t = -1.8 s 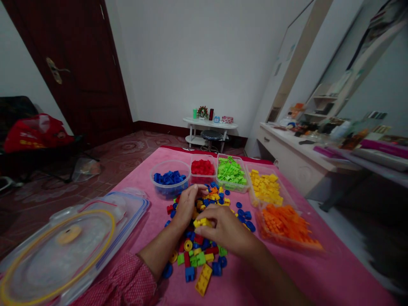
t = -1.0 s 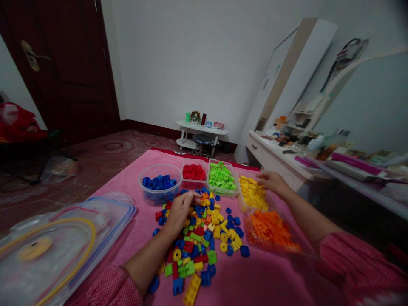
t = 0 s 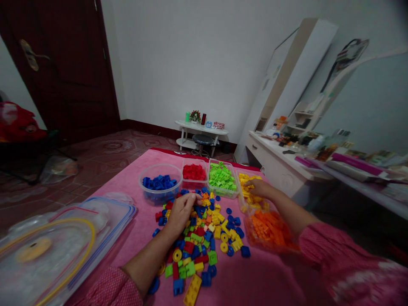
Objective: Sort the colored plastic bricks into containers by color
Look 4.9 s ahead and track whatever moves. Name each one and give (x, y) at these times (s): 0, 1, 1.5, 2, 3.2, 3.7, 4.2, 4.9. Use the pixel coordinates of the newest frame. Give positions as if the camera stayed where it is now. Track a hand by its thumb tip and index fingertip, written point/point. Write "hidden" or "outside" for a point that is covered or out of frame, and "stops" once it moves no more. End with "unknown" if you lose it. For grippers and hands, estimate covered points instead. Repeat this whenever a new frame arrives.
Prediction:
pile of mixed colored bricks: (201, 238) (201, 238) (199, 236) (192, 247) stops
bunch of blue bricks: hidden hidden hidden hidden (225, 243) (218, 226) (219, 209) hidden
bunch of blue bricks: hidden hidden hidden hidden (191, 227) (197, 206) (202, 210) hidden
left hand: (195, 195)/(201, 196) (196, 196)/(202, 197) (196, 196)/(202, 197) (195, 196)/(202, 197) (190, 242)/(196, 226) (202, 197)/(203, 203) (204, 192)/(211, 198) (182, 171)/(180, 165)

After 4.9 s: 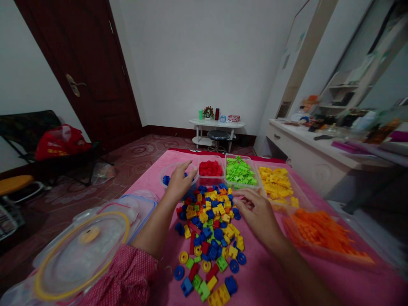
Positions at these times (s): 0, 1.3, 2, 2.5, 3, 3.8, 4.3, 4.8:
bunch of yellow bricks: hidden (227, 198) (232, 206) hidden hidden hidden hidden hidden
left hand: (197, 168)/(195, 161) (210, 211)/(211, 209) (232, 197)/(229, 192) (222, 193)/(223, 193) (217, 204)/(224, 199) (219, 198)/(223, 193) (221, 184)/(223, 182) (234, 197)/(236, 185)
right hand: (237, 200)/(232, 197) (227, 202)/(230, 201) (234, 194)/(227, 196) (300, 173)/(290, 173) (232, 207)/(227, 192) (225, 211)/(221, 202) (232, 194)/(230, 195) unknown

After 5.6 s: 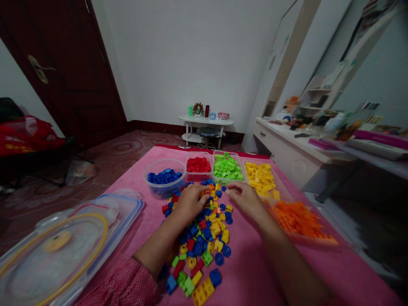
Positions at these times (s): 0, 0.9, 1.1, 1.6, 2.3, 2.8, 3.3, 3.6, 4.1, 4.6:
pile of mixed colored bricks: (201, 234) (201, 234) (201, 234) (201, 234) (198, 222) (193, 212) (206, 228) (206, 230) (207, 228) (210, 230)
bunch of blue bricks: hidden (223, 203) (222, 204) (206, 200) hidden hidden hidden hidden hidden hidden
left hand: (208, 196)/(211, 190) (206, 207)/(207, 200) (208, 204)/(208, 199) (209, 182)/(217, 191) (177, 165)/(178, 163) (178, 168)/(180, 171) (175, 165)/(177, 174) (175, 166)/(178, 174) (177, 168)/(179, 174) (178, 168)/(180, 172)
right hand: (229, 191)/(226, 185) (224, 208)/(219, 199) (224, 208)/(220, 200) (213, 197)/(211, 183) outside/(140, 284) (179, 247)/(183, 242) (172, 210)/(180, 213) (183, 194)/(183, 188) (203, 184)/(203, 185) (203, 184)/(200, 186)

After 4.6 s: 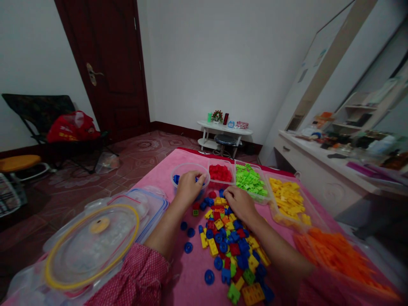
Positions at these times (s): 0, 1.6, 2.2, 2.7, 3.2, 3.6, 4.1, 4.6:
bunch of red bricks: hidden (239, 207) (248, 200) (237, 208) (226, 168) hidden hidden hidden
left hand: (205, 175)/(205, 179) (208, 204)/(208, 205) (229, 203)/(228, 201) unknown
right hand: (227, 194)/(222, 196) (232, 209)/(227, 203) (241, 202)/(237, 194) (236, 212)/(232, 190) (261, 194)/(259, 183) (254, 212)/(247, 210) (243, 213)/(233, 199) (238, 213)/(233, 205)

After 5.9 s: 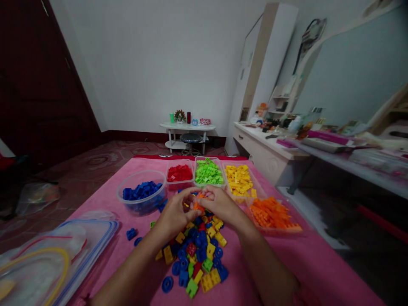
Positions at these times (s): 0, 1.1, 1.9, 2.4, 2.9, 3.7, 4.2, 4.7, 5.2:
bunch of red bricks: hidden hidden hidden (199, 218) (197, 214) (194, 206) (185, 198) hidden hidden
left hand: (201, 210)/(201, 190) (188, 203)/(192, 200) (182, 230)/(180, 230) (195, 210)/(194, 208) (179, 214)/(178, 214) (188, 206)/(188, 204) (193, 186)/(195, 187) (184, 158)/(183, 166) (186, 168)/(186, 170)
right hand: (199, 200)/(201, 198) (243, 202)/(241, 201) (206, 227)/(198, 221) (203, 222)/(195, 216) (192, 230)/(191, 227) (202, 213)/(195, 206) (206, 194)/(204, 192) (209, 191)/(207, 193) (212, 189)/(211, 192)

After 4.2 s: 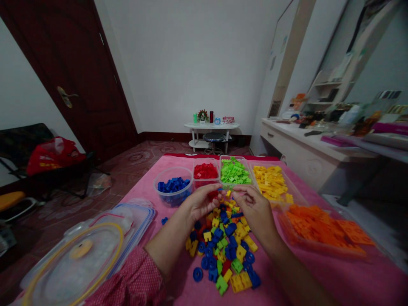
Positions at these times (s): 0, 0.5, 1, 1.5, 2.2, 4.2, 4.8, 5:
left hand: (221, 185)/(223, 185) (211, 156)/(209, 164) (211, 166)/(212, 168) (216, 172)/(216, 168) (208, 211)/(220, 203) (202, 176)/(208, 178) (201, 193)/(206, 193) (203, 207)/(206, 202)
right hand: (235, 193)/(233, 191) (239, 191)/(236, 192) (243, 188)/(240, 192) (238, 193)/(236, 195) (224, 224)/(217, 210) (229, 203)/(222, 204) (225, 209)/(221, 211) (226, 208)/(222, 210)

